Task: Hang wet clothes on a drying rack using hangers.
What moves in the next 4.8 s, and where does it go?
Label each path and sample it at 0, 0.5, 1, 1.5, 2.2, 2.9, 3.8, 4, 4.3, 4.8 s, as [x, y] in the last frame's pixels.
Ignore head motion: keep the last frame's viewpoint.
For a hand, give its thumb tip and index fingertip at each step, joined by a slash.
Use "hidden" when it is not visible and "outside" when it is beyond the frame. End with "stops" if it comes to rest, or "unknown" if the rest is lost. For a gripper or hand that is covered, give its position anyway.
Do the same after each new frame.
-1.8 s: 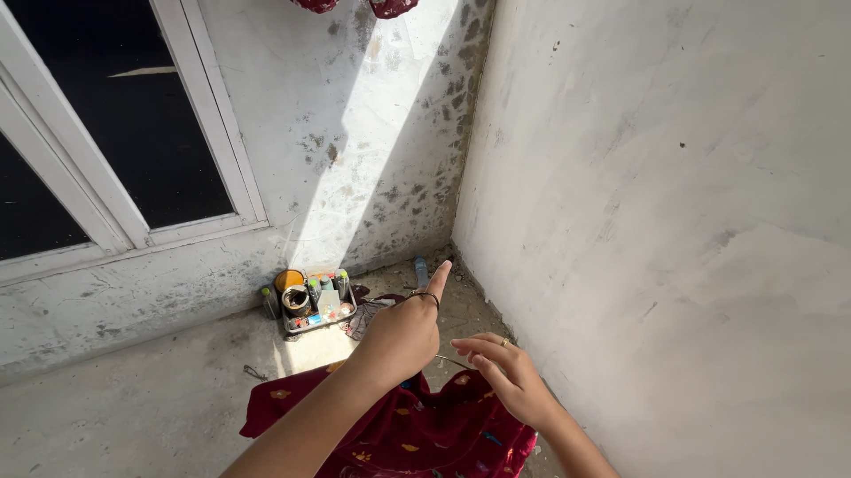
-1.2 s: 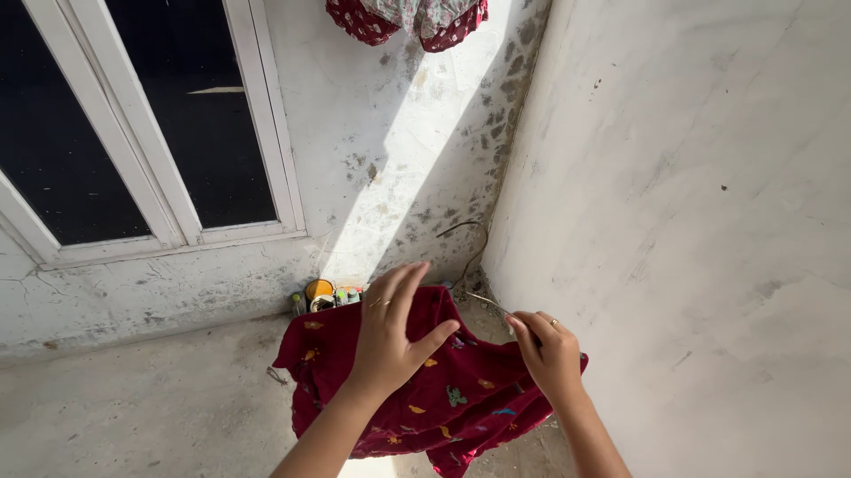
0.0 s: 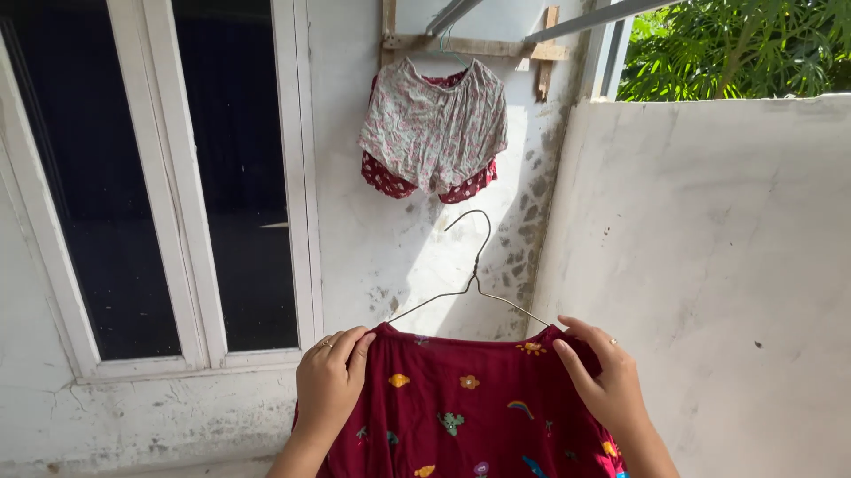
maroon patterned shirt: [459, 412] [440, 284] [438, 213] [453, 144] [441, 113] [457, 133] hidden hidden hidden hidden
dark wire hanger: [475, 283] [467, 188] [476, 145] [483, 68] [459, 18] [469, 19] hidden hidden hidden hidden
left hand: [371, 337]/[363, 334] [360, 234]/[346, 224] [378, 187]/[368, 159] [385, 124]/[382, 101] [376, 102]/[362, 72] [403, 132]/[397, 107] outside outside outside outside
right hand: [562, 340]/[565, 316] [533, 247]/[537, 243] [527, 197]/[531, 194] [525, 111]/[531, 103] [501, 55]/[507, 47] [511, 84]/[516, 70] outside outside unknown

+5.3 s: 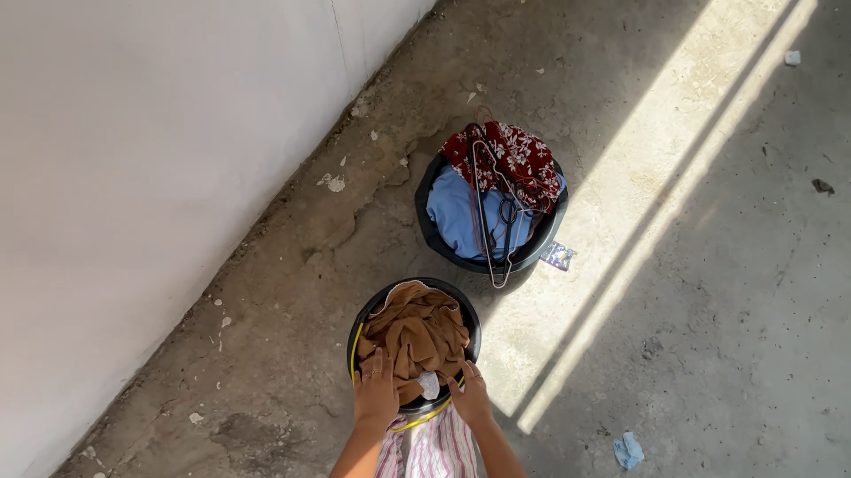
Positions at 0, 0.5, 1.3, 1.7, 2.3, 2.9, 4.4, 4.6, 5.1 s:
brown blouse with lace trim: [416, 337] [416, 342] [435, 402] outside outside outside [459, 258] [464, 252] [516, 302]
pale pink wire hanger: [495, 210] [495, 210] [495, 210] [495, 210] [495, 210] hidden [498, 225] [503, 224] [568, 240]
left hand: [393, 385]/[387, 355] [402, 346]/[401, 327] [423, 420]/[411, 382] outside/[570, 465] unknown
right hand: [449, 379]/[461, 357] [447, 331]/[453, 313] [464, 421]/[467, 407] outside outside [844, 345]/[803, 284] [510, 260]/[518, 247] [519, 258]/[517, 253] [609, 253]/[596, 249]

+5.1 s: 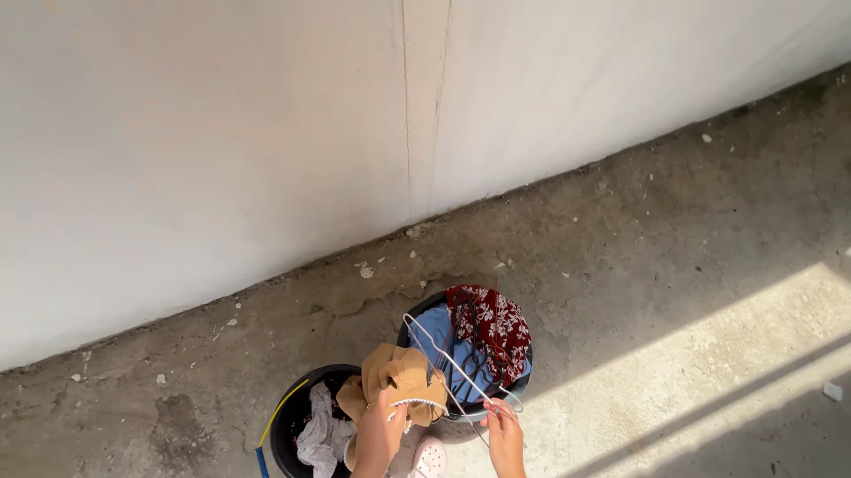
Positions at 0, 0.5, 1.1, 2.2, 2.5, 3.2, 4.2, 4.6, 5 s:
brown blouse with lace trim: [396, 385] outside outside outside outside outside outside hidden hidden
pale pink wire hanger: [465, 382] outside outside hidden hidden hidden hidden hidden hidden
left hand: [404, 402]/[393, 394] outside outside unknown
right hand: [490, 409]/[486, 402] outside/[455, 467] outside outside outside outside unknown

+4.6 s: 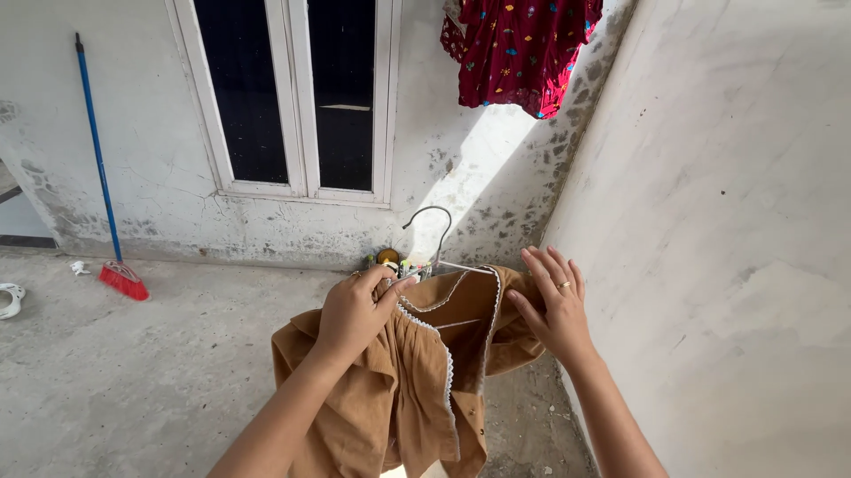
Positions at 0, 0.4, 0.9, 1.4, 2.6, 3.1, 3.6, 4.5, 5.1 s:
brown blouse with lace trim: [412, 378] [452, 311] [478, 206] [508, 134] outside outside [531, 9] hidden hidden
pale pink wire hanger: [436, 276] [466, 211] [508, 99] [546, 56] outside outside outside hidden hidden
left hand: [411, 283]/[390, 285] [425, 203]/[419, 196] [437, 126]/[422, 119] [487, 70]/[471, 66] outside outside outside [595, 315]/[620, 307] outside
right hand: [514, 290]/[525, 251] [539, 229]/[537, 210] [563, 134]/[575, 132] [588, 101]/[596, 97] outside outside outside [595, 327]/[621, 331] outside

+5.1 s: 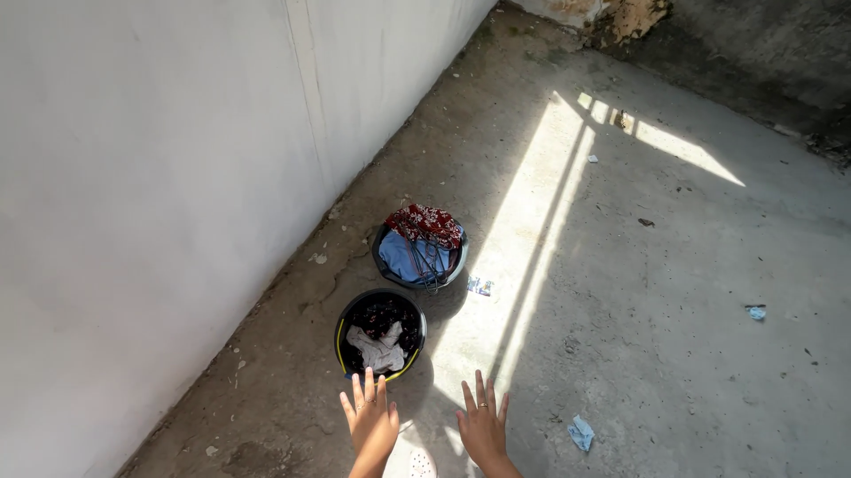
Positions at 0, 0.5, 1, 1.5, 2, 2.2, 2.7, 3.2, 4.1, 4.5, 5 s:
pale pink dotted pants: [378, 348] [378, 348] [378, 348] [384, 379] [385, 333] [394, 315] [408, 298] [443, 297] [464, 288] [442, 254] [446, 312]
left hand: [393, 405]/[380, 373] [403, 373]/[390, 352] [389, 388]/[381, 381] [393, 405]/[392, 409] [399, 348]/[403, 337] [396, 306]/[398, 301] [417, 320]/[371, 294] [404, 269]/[383, 269] [528, 284]/[445, 249] [425, 264]/[418, 254] [376, 220]/[363, 212]
right hand: [456, 412]/[465, 382] [448, 351]/[445, 326] [420, 362]/[414, 349] [411, 403]/[414, 408] [416, 362]/[408, 351] [406, 324]/[401, 323] [393, 226]/[381, 231] [484, 303]/[464, 210] [429, 210]/[412, 217] [447, 169]/[434, 180] [469, 310]/[467, 233]

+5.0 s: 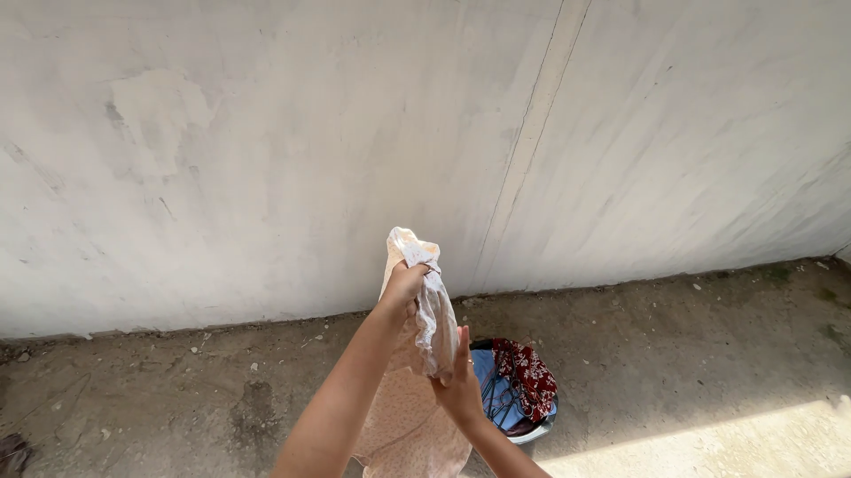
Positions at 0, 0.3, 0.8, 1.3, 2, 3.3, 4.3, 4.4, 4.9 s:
pale pink dotted pants: [415, 372] [403, 368] [447, 390] [417, 373] [416, 354] [422, 402] [427, 355] [428, 353] [397, 335]
black plastic hanger: [503, 396] [503, 396] [503, 396] [503, 396] hidden [493, 409] [512, 389] [513, 377] [501, 338]
left hand: [426, 265]/[428, 258] [456, 312]/[424, 243] [429, 326]/[447, 304] [392, 297]/[407, 292] [442, 364]/[455, 351] [460, 419]/[466, 413] [435, 374]/[450, 357] [428, 365]/[445, 348] [368, 297]/[407, 271]
right hand: [422, 379]/[468, 322] [444, 329]/[437, 325] [451, 351]/[442, 326] [464, 312]/[471, 317] [481, 353]/[498, 321] [493, 433]/[506, 431] [522, 401]/[523, 401] [531, 389]/[531, 388] [525, 344]/[529, 336]

